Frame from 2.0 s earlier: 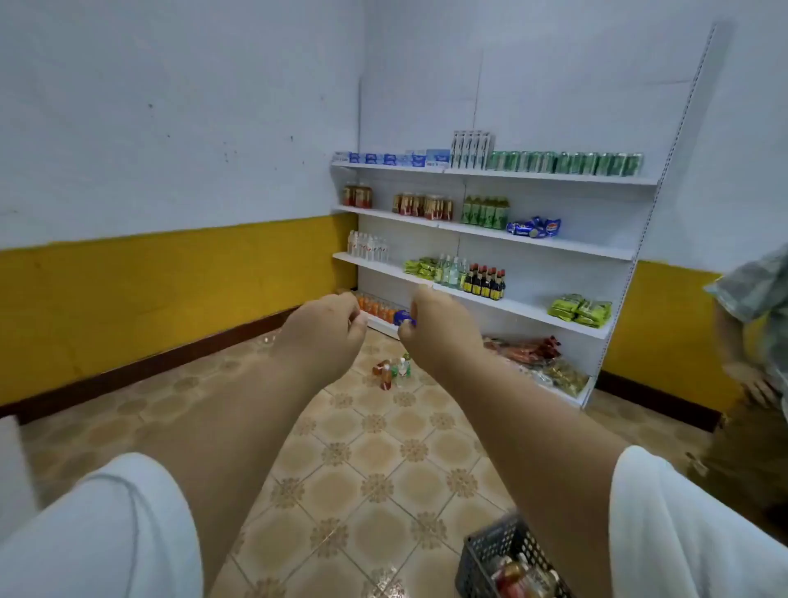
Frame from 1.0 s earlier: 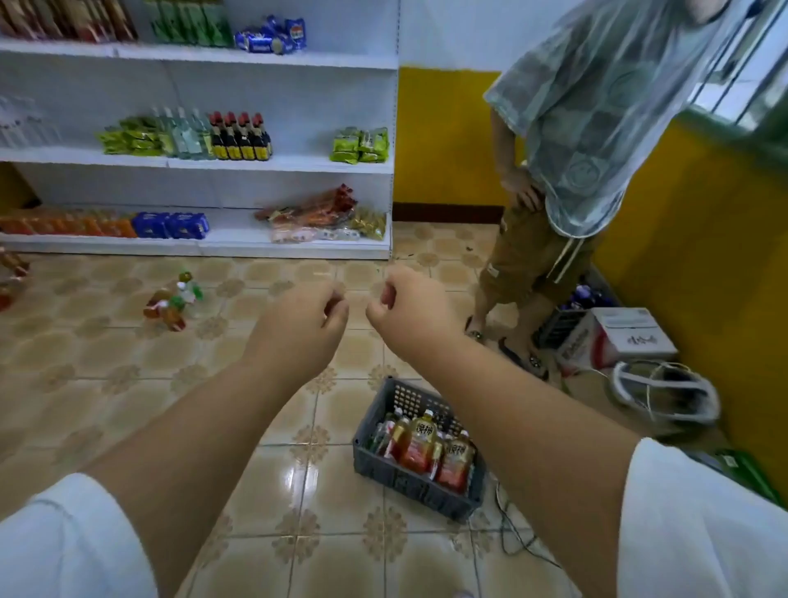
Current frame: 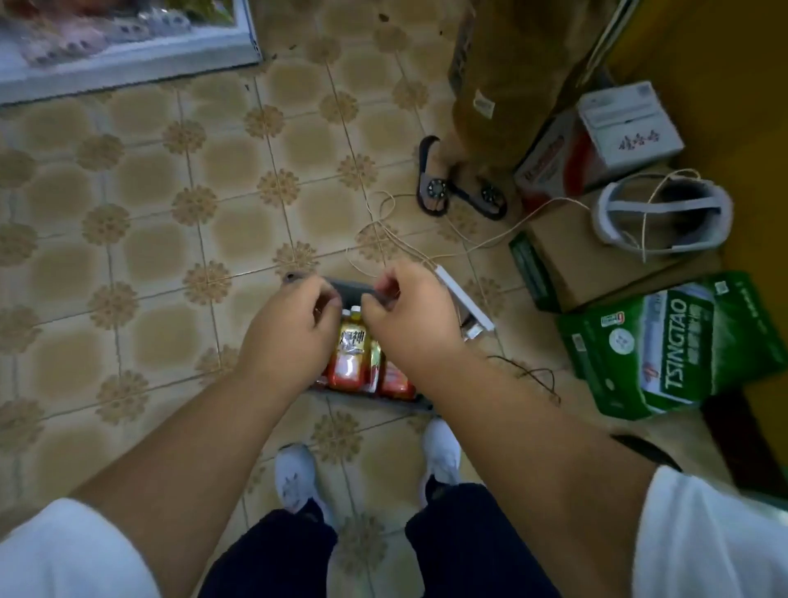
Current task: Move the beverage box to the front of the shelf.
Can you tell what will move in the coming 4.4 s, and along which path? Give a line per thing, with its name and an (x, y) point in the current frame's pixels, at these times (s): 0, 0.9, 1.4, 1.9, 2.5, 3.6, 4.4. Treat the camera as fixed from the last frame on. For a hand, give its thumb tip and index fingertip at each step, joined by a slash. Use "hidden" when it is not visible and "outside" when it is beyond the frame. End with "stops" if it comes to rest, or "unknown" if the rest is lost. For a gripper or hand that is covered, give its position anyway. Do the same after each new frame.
gray plastic crate: (363, 351) (342, 342) (359, 346) (358, 349) (277, 374) outside outside
left hand: (334, 296)/(336, 304) (396, 343)/(399, 346) (303, 322)/(284, 310) (292, 315)/(289, 328) (152, 375)/(153, 400) outside outside
right hand: (368, 295)/(378, 296) (429, 347)/(436, 351) (424, 345)/(433, 351) (427, 355)/(431, 353) (361, 327)/(364, 323) outside outside

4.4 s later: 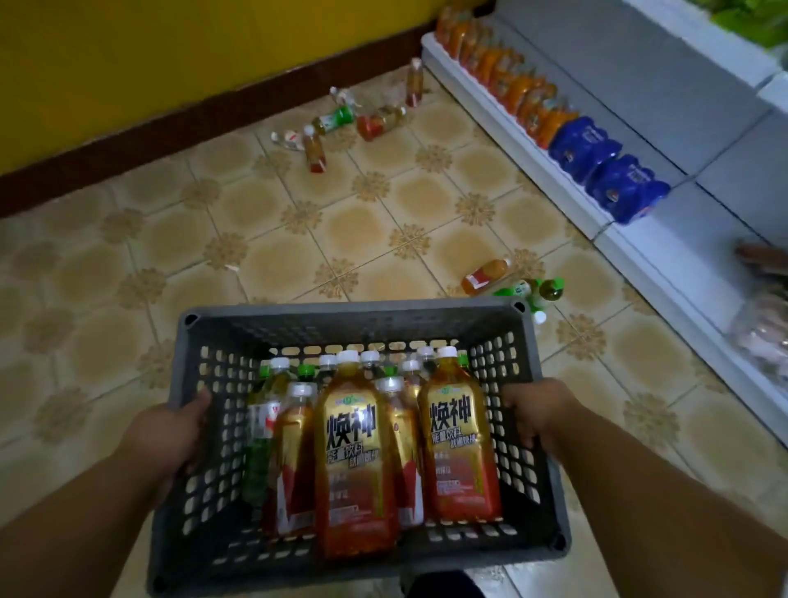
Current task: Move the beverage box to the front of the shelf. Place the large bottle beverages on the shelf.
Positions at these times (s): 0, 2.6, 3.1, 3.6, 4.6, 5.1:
gray plastic crate: (357, 444) (473, 158) (475, 159) (476, 153) (483, 134) (483, 134)
large gold and red drink bottle: (458, 441) (458, 441) (458, 441) (458, 441) (496, 184) (493, 129)
right hand: (509, 408)/(515, 415) (522, 195)/(521, 200) (521, 193)/(520, 198) (522, 192)/(520, 196) (491, 169)/(496, 191) (494, 113)/(494, 136)

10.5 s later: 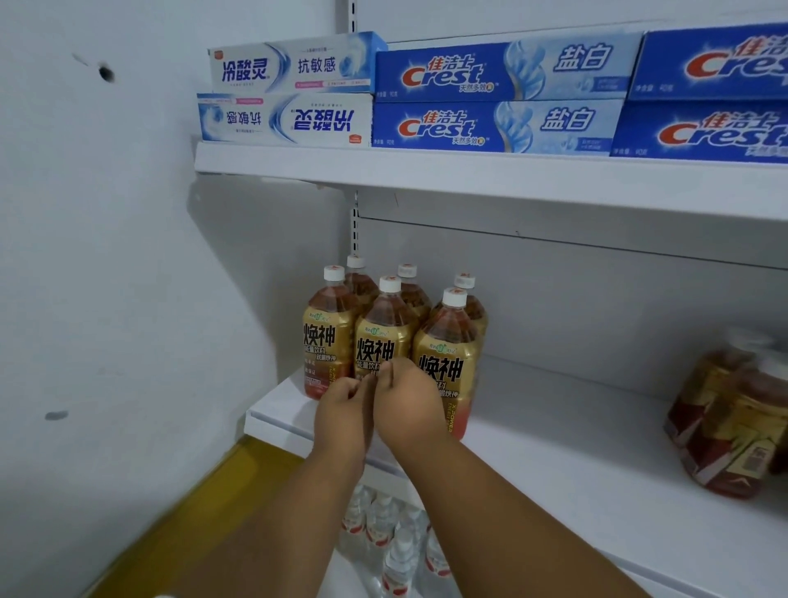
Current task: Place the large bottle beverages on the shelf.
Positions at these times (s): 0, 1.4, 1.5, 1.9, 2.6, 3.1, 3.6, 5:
large gold and red drink bottle: hidden outside outside outside outside outside hidden (543, 424)

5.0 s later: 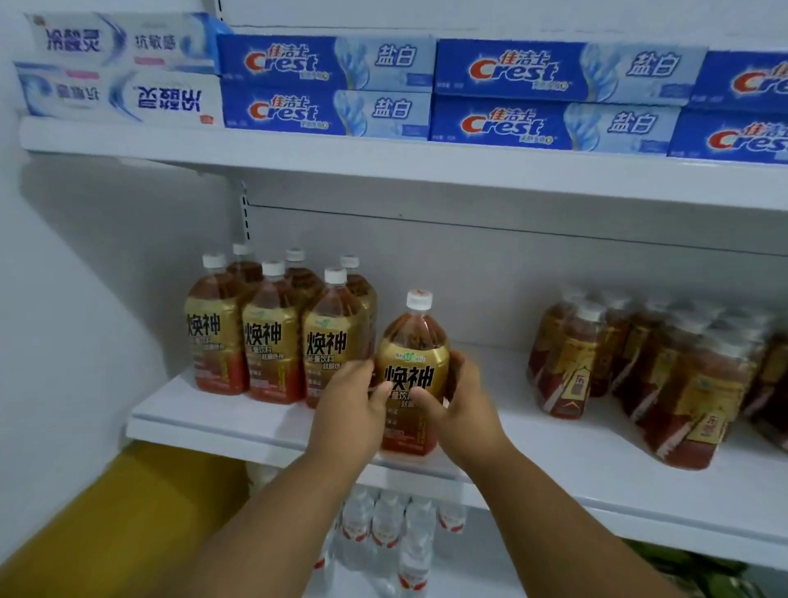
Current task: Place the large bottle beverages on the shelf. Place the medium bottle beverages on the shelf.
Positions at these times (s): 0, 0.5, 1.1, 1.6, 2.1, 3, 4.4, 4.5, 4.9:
large gold and red drink bottle: (411, 376) (402, 347) (400, 334) (400, 331) (398, 327) (386, 330) stops
left hand: (385, 375)/(378, 361) (389, 380)/(392, 373) (397, 380)/(400, 361) (399, 381)/(399, 359) (391, 387)/(396, 358) (394, 381)/(409, 372) unknown
right hand: (411, 390)/(436, 354) (397, 367)/(424, 339) (398, 350)/(419, 328) (396, 349)/(419, 324) (398, 347)/(422, 328) (428, 377)/(434, 366) unknown

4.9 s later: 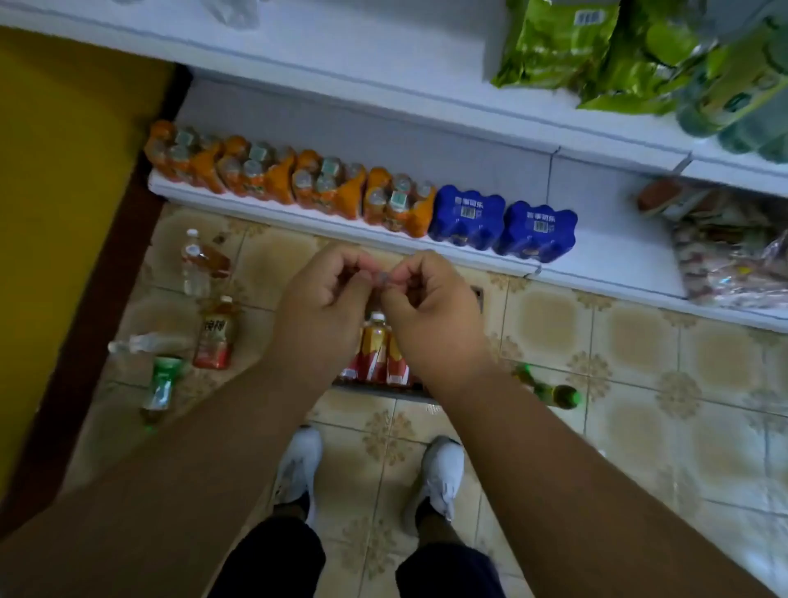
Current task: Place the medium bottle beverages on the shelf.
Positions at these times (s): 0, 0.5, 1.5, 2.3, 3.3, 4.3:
medium amber drink bottle with clear cap: (398, 358) (401, 350) (420, 352) hidden hidden hidden
left hand: (363, 271)/(381, 271) (377, 353)/(371, 353) (390, 349)/(390, 345) unknown
right hand: (386, 290)/(389, 291) (394, 354)/(408, 352) (420, 347)/(414, 352) unknown

